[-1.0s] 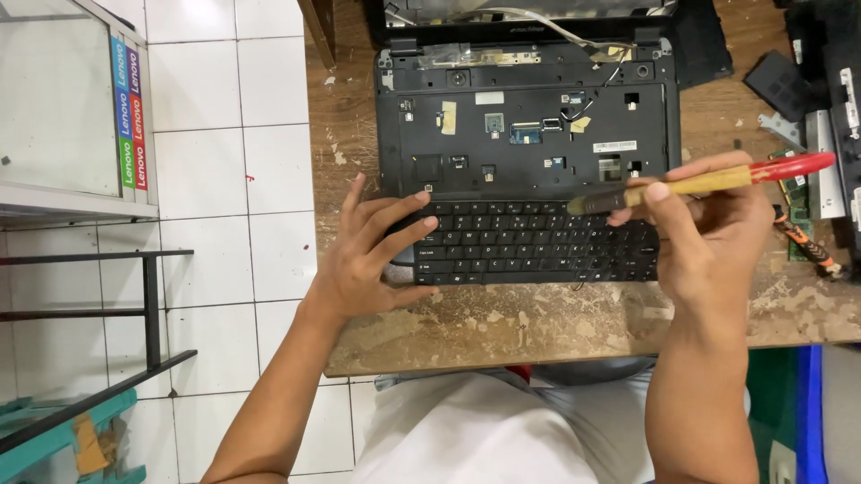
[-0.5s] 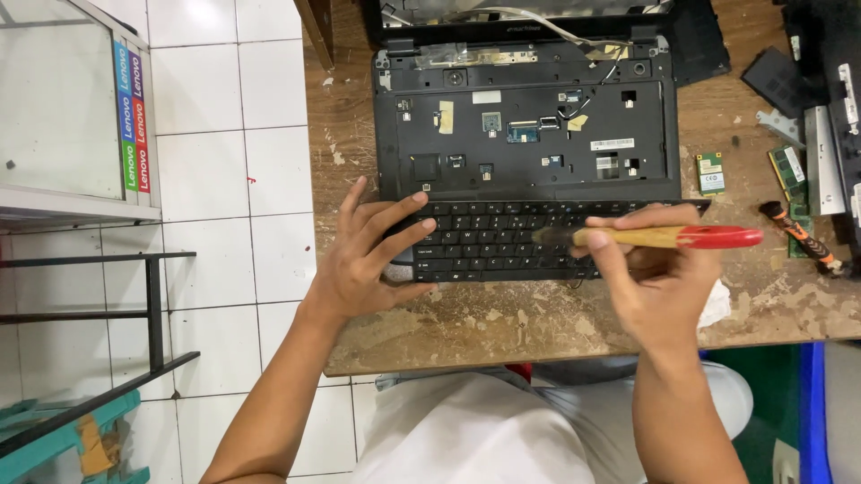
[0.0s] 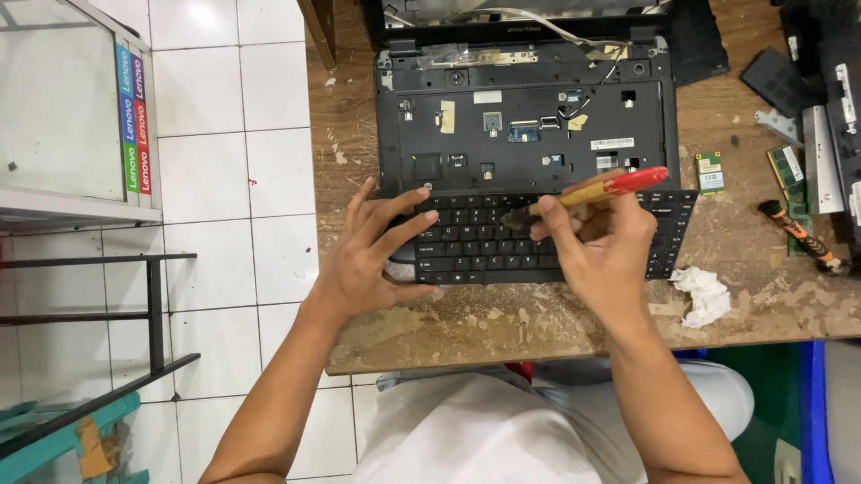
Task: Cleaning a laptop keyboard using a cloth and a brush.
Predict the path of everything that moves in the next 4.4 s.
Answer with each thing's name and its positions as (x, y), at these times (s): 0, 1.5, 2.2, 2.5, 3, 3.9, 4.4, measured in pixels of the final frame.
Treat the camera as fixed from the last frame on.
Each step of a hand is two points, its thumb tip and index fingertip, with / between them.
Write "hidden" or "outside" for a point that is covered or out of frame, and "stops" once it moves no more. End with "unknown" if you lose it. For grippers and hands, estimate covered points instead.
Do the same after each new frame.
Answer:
wooden brush with red-tipped handle: (587, 196) (547, 190) (570, 204) (582, 193) (705, 238) (716, 326) (717, 327)
left hand: (448, 282)/(441, 215) (448, 296)/(435, 197) (449, 294)/(434, 191) (449, 293)/(434, 191) (445, 298)/(439, 202) (496, 224)/(492, 217) (422, 178)/(435, 191)
right hand: (545, 201)/(562, 195) (513, 198)/(529, 192) (534, 211)/(544, 197) (538, 201)/(550, 186) (667, 229)/(685, 225) (696, 313)/(712, 317) (695, 313)/(710, 315)

